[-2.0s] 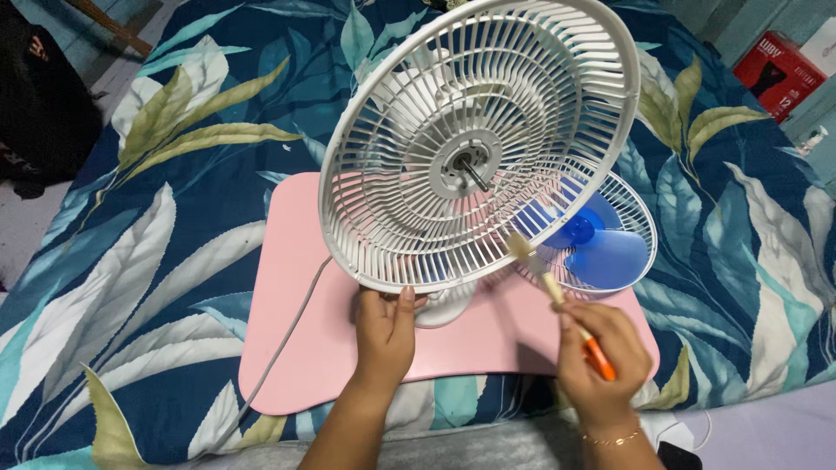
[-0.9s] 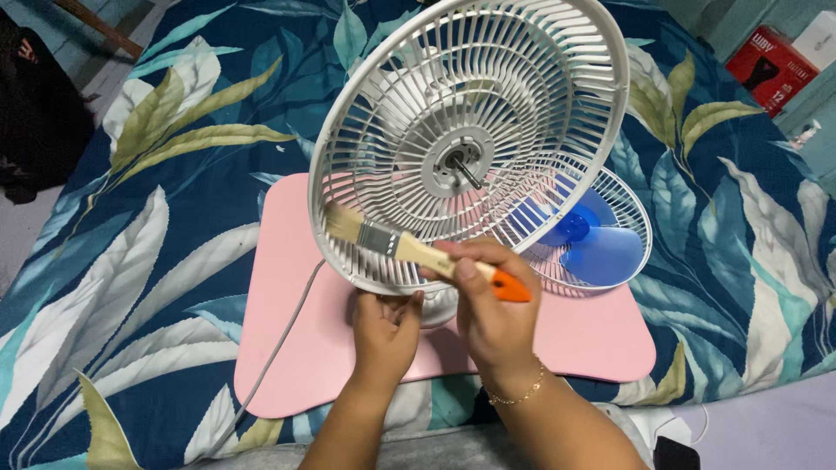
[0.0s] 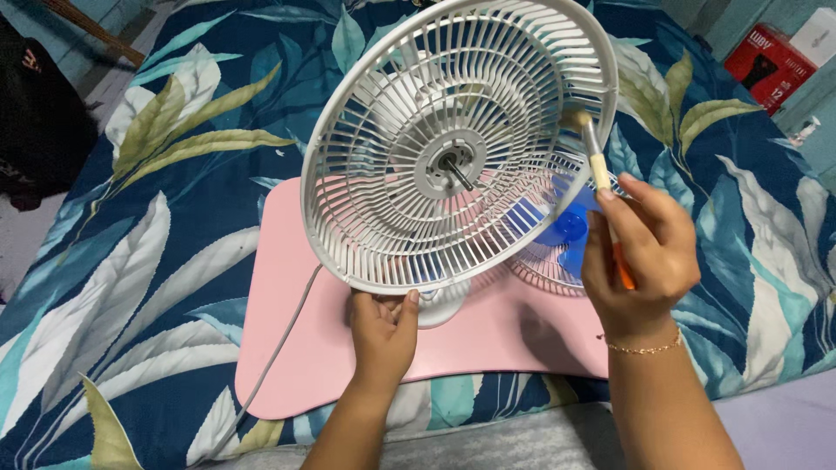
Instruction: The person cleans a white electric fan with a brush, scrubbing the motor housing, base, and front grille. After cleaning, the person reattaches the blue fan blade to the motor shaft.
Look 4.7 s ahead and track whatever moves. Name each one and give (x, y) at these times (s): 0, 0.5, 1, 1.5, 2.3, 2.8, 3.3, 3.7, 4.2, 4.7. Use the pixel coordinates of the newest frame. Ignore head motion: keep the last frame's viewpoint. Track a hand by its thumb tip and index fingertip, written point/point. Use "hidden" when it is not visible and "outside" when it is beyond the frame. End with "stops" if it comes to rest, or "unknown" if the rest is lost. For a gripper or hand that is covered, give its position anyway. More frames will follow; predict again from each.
paintbrush with orange-tipped handle: (602, 189) (519, 285) (430, 178) (591, 199) (503, 320) (552, 298) (594, 315) (586, 312) (599, 317) (599, 317)
left hand: (414, 296)/(389, 267) (414, 297)/(391, 271) (413, 300)/(389, 271) (414, 298)/(392, 272) (443, 328)/(397, 276) stops
right hand: (597, 215)/(607, 200) (511, 300)/(506, 289) (438, 211)/(438, 204) (598, 218)/(596, 209) (502, 335)/(494, 326) (545, 301)/(544, 293) (602, 319)/(619, 318) (587, 316)/(606, 321) (607, 286)/(622, 282) (570, 251)/(576, 212)

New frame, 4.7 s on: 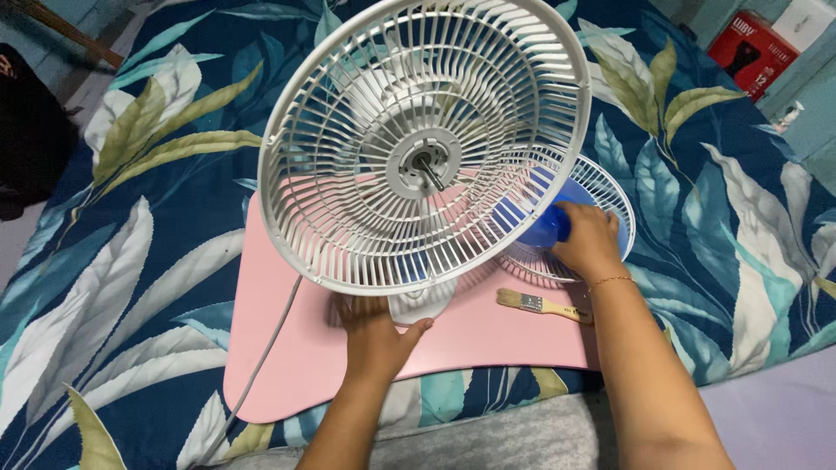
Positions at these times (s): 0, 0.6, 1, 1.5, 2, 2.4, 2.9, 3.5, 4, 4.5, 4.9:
blue fan blade: (551, 222) (615, 204) (631, 230) (453, 208) (452, 192) (450, 186) (447, 191) (437, 177) stops
left hand: (430, 325)/(380, 270) (433, 324)/(384, 268) (425, 319)/(376, 268) (409, 286)/(380, 250) (407, 285)/(384, 253) (404, 283)/(384, 255) (399, 282)/(386, 257) (400, 282)/(388, 257) (402, 282)/(400, 261) (403, 281)/(405, 270) (407, 287)/(400, 264)
right hand: (554, 244)/(559, 205) (639, 205)/(625, 190) (618, 263)/(654, 233) (454, 236)/(485, 203) (449, 221)/(486, 185) (445, 218)/(484, 177) (443, 220)/(481, 181) (429, 206)/(468, 163) (422, 212)/(472, 173) (457, 230)/(485, 216) (489, 223)/(505, 169)

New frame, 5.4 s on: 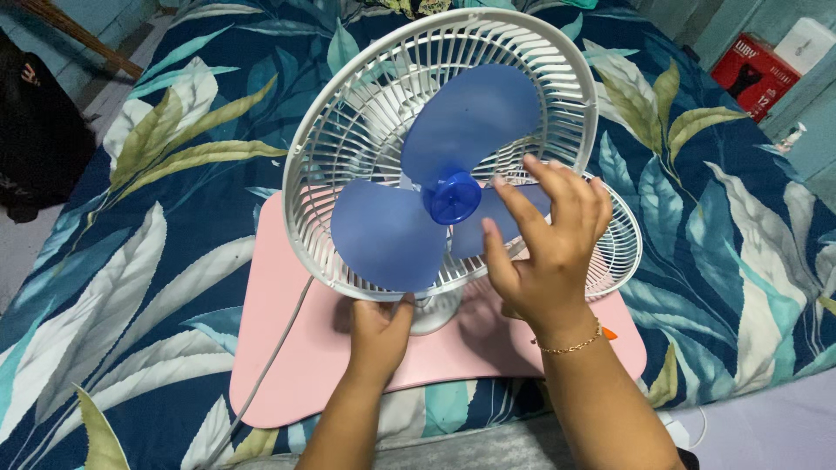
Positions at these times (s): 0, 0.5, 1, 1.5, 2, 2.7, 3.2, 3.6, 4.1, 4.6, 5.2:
right hand: (487, 223)/(493, 181) (449, 231)/(439, 190) (455, 242)/(481, 189) (450, 267)/(461, 236) (449, 231)/(474, 176) (431, 220)/(479, 194) (435, 225)/(473, 187) (435, 229)/(454, 166) (425, 295)/(438, 254) (448, 234)/(465, 183) (435, 219)/(476, 181)

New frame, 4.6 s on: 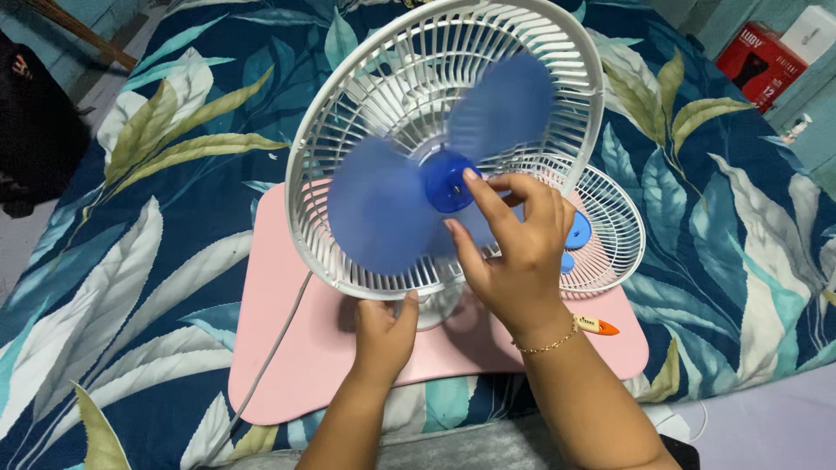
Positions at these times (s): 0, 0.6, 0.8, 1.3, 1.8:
right hand: (450, 227)/(467, 175) (437, 212)/(478, 173) (431, 208)/(479, 181) (419, 270)/(454, 267) (447, 226)/(464, 172)

